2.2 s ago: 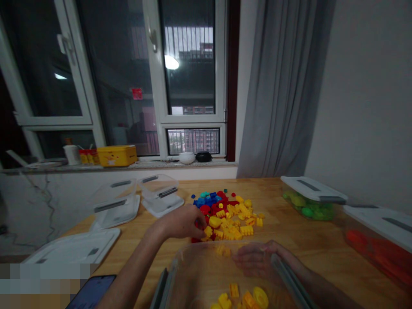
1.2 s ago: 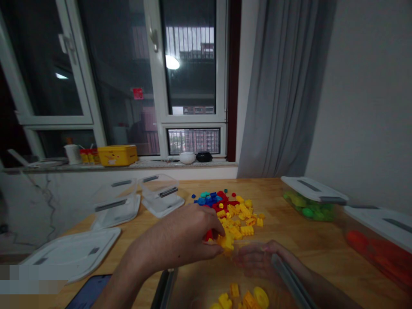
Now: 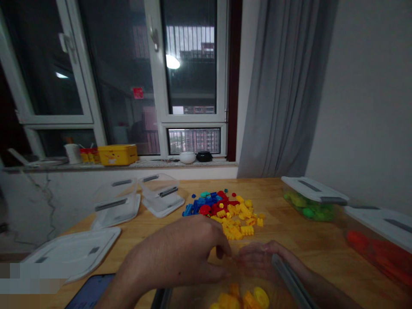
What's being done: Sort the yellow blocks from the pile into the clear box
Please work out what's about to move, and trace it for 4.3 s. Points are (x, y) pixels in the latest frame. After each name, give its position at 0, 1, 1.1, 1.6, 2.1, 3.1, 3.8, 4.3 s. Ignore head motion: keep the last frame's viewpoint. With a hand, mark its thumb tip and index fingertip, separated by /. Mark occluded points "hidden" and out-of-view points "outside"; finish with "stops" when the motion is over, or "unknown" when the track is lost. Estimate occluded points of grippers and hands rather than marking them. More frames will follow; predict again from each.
small yellow block: hidden hidden hidden hidden hidden hidden (210, 224) (217, 229)
left hand: (223, 275)/(228, 264) (208, 242)/(215, 243) (208, 243)/(215, 243) (206, 245)/(214, 245) (205, 246)/(212, 246) unknown

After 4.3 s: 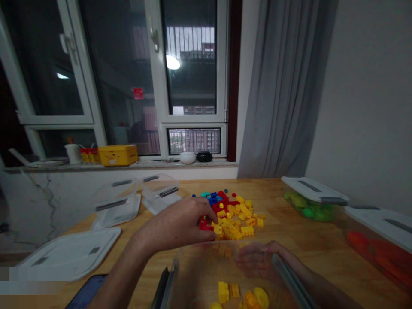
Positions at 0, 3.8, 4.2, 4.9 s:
left hand: (213, 235)/(216, 229) (216, 234)/(216, 229) (222, 236)/(225, 230) unknown

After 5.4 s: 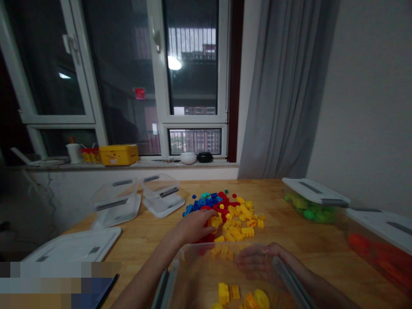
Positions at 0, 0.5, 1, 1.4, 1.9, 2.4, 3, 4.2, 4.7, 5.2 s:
large rounded yellow block: (216, 222) (215, 216) (223, 219) (224, 229) (230, 243) (231, 253) (215, 307) stops
left hand: (215, 229)/(219, 218) (214, 222)/(219, 209) (224, 229)/(228, 211) (224, 240)/(230, 222) (227, 256)/(240, 239) (227, 268)/(243, 250) (232, 251)/(241, 235) (218, 240)/(221, 239) (221, 246)/(223, 240) (219, 246)/(223, 242)

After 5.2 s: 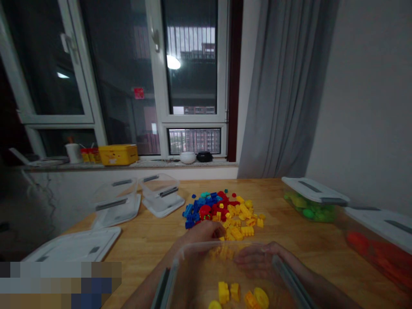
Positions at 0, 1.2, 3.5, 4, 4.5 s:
yellow studded block: hidden (222, 225) (238, 304) stops
left hand: (219, 245)/(222, 241) (220, 227)/(221, 218) (232, 231)/(236, 225) (219, 242)/(221, 239) (216, 258)/(218, 252)

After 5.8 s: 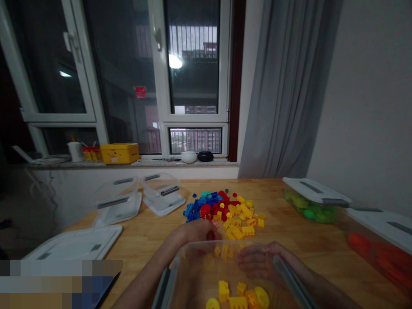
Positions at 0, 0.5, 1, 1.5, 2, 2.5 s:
small flat yellow piece: hidden (218, 232) (218, 224) (222, 229) (227, 243) (230, 250)
left hand: (214, 255)/(217, 251) (210, 243)/(217, 238) (213, 231)/(219, 225) (220, 234)/(226, 228) (230, 251)/(240, 234) (233, 259)/(244, 240)

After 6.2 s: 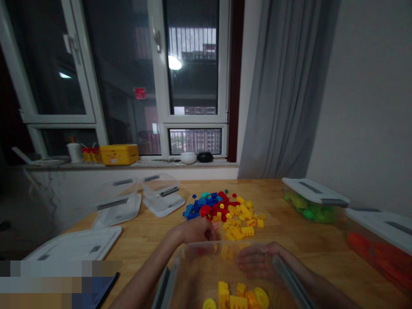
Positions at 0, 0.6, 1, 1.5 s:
small yellow block: hidden (216, 237) (218, 232) (228, 237)
left hand: (210, 250)/(217, 250) (214, 244)/(216, 240) (219, 237)/(220, 230) (228, 244)/(230, 236)

